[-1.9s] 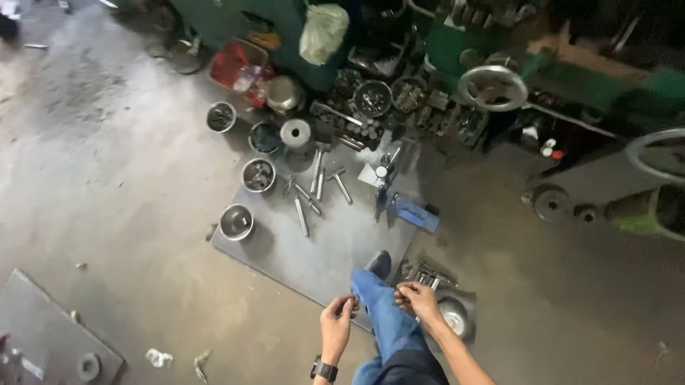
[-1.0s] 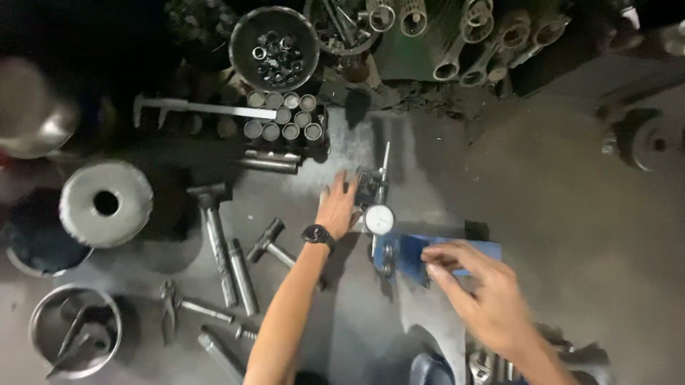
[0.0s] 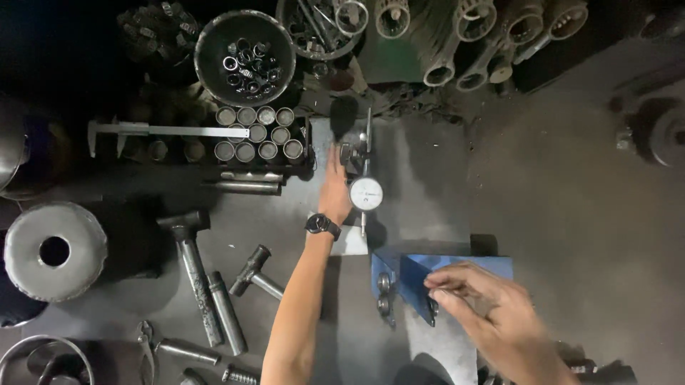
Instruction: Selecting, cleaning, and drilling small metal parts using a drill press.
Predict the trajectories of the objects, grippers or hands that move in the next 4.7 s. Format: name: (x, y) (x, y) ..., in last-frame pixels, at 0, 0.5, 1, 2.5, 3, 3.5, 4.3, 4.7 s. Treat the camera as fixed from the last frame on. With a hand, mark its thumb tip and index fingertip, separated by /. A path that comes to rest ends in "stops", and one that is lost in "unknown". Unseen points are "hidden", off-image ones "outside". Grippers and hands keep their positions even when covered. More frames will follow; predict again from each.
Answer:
white paper sheet: (350, 241) (350, 241) (347, 250) (397, 288) (397, 288) (353, 240) (350, 255) (350, 255)
blue metal roller stand: (428, 278) (428, 278) (428, 278) (428, 278) (437, 278) (401, 237) (372, 225) (372, 225)
left hand: (344, 181)/(337, 146) (339, 179)/(338, 184) (331, 255)/(345, 231) (370, 321)/(351, 290) (398, 300)/(373, 263) (345, 246)/(338, 222) outside outside
right hand: (437, 294)/(430, 280) (425, 304)/(416, 289) outside/(420, 377) (407, 323)/(408, 325) (456, 304)/(454, 258) (422, 265)/(421, 221) (373, 377)/(355, 349) outside/(233, 382)

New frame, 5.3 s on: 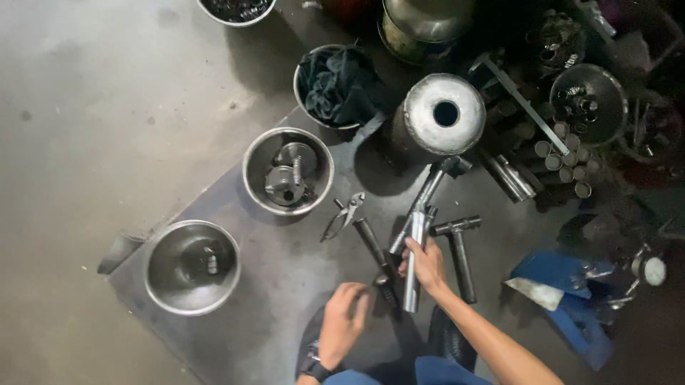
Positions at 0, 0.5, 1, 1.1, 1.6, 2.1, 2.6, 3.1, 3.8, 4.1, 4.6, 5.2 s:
long steel tube: (414, 260) (485, 175) stops
metal pliers: (344, 216) (344, 216) (344, 216) (344, 216) (361, 237) (380, 244) stops
tapered steel punch: (371, 244) (371, 244) (371, 244) (371, 244) (372, 261) (388, 260) stops
crankshaft half, disc with shaft: (284, 185) (284, 185) (284, 185) (284, 185) (284, 185) (276, 187) (320, 249) (307, 241) stops
crankshaft half, disc with shaft: (296, 161) (296, 161) (296, 161) (296, 161) (296, 161) (288, 159) (365, 197) (340, 197) stops
dark green rag: (338, 87) (338, 87) (338, 87) (338, 87) (338, 87) (338, 87) (338, 87) (338, 87) (512, 70) (470, 228) (424, 268) (433, 248)
left hand: (366, 298)/(364, 289) (366, 291)/(364, 283) (322, 254)/(315, 244) (299, 235)/(275, 222) (276, 228)/(262, 216) (277, 188)/(268, 182) (321, 249)/(314, 244) (297, 252)/(283, 226) (427, 226)/(376, 150) (366, 233)/(369, 224) (422, 257)/(419, 244) (396, 241)/(399, 207)
right hand: (411, 239)/(412, 246) (478, 176)/(487, 153) (475, 183)/(480, 172) (427, 203)/(425, 190) (360, 232)/(352, 228) (294, 179)/(284, 169) (355, 184)/(361, 181) (356, 112)/(345, 86) outside (626, 155)/(637, 184) (425, 282)/(420, 217) (469, 224)/(462, 228)

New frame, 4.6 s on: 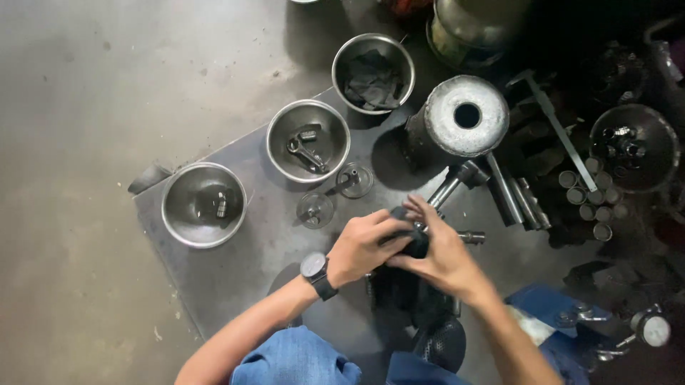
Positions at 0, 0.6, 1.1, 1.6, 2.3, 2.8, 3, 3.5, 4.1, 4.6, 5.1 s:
dark green rag: (409, 262) (425, 248) (476, 235) (421, 227) (412, 219) (471, 214) (467, 223) (421, 234) (414, 208) (400, 204) (393, 209)
steel connecting rod: (306, 155) (306, 155) (306, 155) (306, 155) (306, 155) (306, 155) (306, 155) (306, 159) (315, 179) (388, 213) (383, 218)
left hand: (403, 241)/(404, 229) (384, 221)/(396, 191) (410, 162)/(419, 163) (377, 222)/(366, 201) (429, 230)/(422, 227) (405, 150)/(413, 143) (430, 133)/(438, 125) (306, 152)/(293, 157) (324, 169)/(326, 180) (385, 228)/(386, 241) (382, 222)/(381, 216)
right hand: (398, 262)/(409, 200) (456, 221)/(450, 225) (557, 230)/(544, 224) (452, 250)/(450, 222) (443, 238)/(431, 206) (565, 192)/(543, 197) (551, 247)/(523, 250) (449, 246)/(445, 231) (412, 221)/(414, 207) (419, 187)/(417, 186) (410, 189)/(412, 191)

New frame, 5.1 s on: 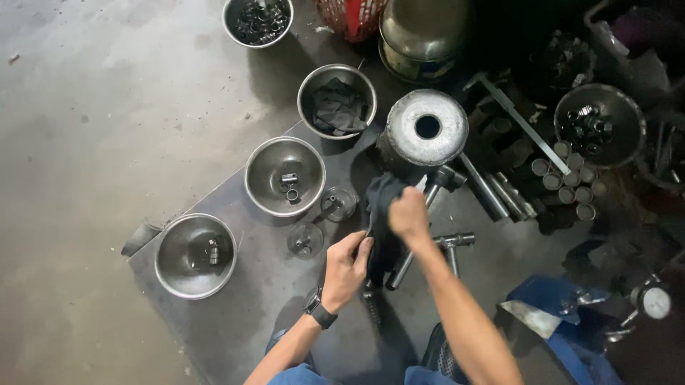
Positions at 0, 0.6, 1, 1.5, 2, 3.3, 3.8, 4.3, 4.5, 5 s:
dark green rag: (384, 222) (388, 223) (378, 263) (374, 254) (406, 232) (438, 237) (405, 255) stops
steel connecting rod: (369, 235) (379, 229) (368, 213) (356, 196) (315, 221) (330, 196) (439, 120) (423, 138) (432, 149) (424, 158)
left hand: (369, 240)/(368, 234) (369, 239)/(368, 240) (360, 238)/(361, 225) (346, 224)/(341, 226) (318, 227)/(321, 214) (340, 202)/(343, 188) (452, 131)/(458, 109) (441, 148)/(452, 122) (444, 158)/(454, 131) (447, 166)/(457, 140)
right hand: (396, 201)/(399, 202) (389, 227)/(385, 223) (367, 251)/(366, 233) (396, 232)/(384, 232) (415, 234)/(407, 231) (445, 253)/(454, 246) (553, 119)/(556, 120) (642, 54)/(664, 33) (635, 43)/(647, 33) (626, 39)/(626, 43)

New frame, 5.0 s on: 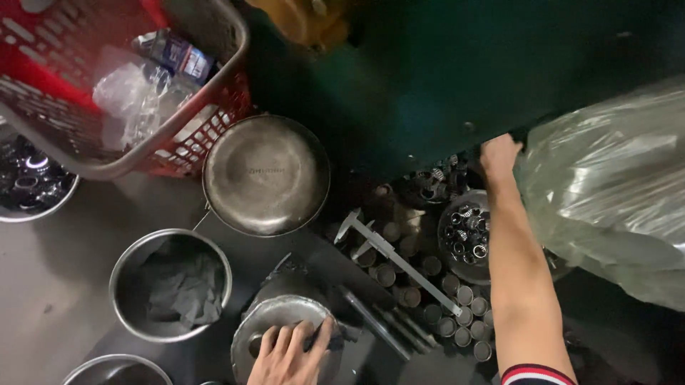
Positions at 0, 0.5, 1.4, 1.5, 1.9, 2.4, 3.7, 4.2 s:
steel connecting rod: (296, 342) (291, 334) outside outside outside outside outside outside
clear bag of pink-capped pins: hidden (509, 130) outside outside outside outside outside outside
left hand: (324, 359)/(329, 324) (325, 349)/(330, 316) outside outside outside outside outside outside
right hand: (487, 131)/(487, 130) (574, 134)/(575, 125) outside outside outside outside outside outside

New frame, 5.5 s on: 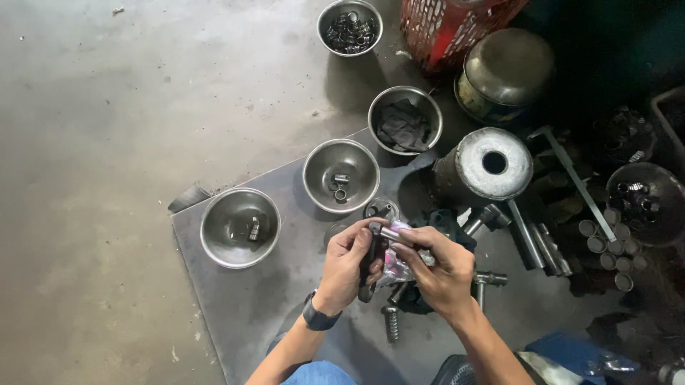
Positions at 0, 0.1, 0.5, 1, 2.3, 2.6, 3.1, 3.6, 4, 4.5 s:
steel connecting rod: (369, 263) (371, 262) (369, 260) (370, 262) (410, 259) (370, 226) (417, 248) (417, 248) (404, 256) (378, 244)
clear bag of pink-capped pins: (395, 267) (395, 267) (395, 267) (395, 267) (395, 267) (395, 267) (400, 252) (388, 258) (395, 255) (386, 261)
clear bag of pins with pink stripe: (407, 234) (407, 234) (407, 234) (407, 234) (407, 234) (407, 234) (407, 234) (419, 242) (422, 227) (399, 230)
small steel pin: (391, 235) (389, 235) (385, 236) (386, 236) (395, 237) (425, 257) (434, 267) hidden hidden hidden
left hand: (363, 229)/(386, 225) (365, 231)/(387, 228) (369, 234)/(384, 229) (375, 238)/(388, 233) (375, 233)/(393, 235) (326, 207)/(343, 212) (395, 271)/(404, 264) (368, 272)/(388, 263) (383, 277)/(394, 261) (340, 220)/(376, 219)
right hand: (398, 246)/(403, 230) (395, 247)/(400, 230) (393, 250)/(397, 233) (390, 249)/(392, 234) (403, 242)/(405, 232) (433, 259)/(434, 250) (439, 273)/(441, 266) (446, 257)/(446, 251) (434, 230)/(438, 227) (443, 230)/(437, 221)

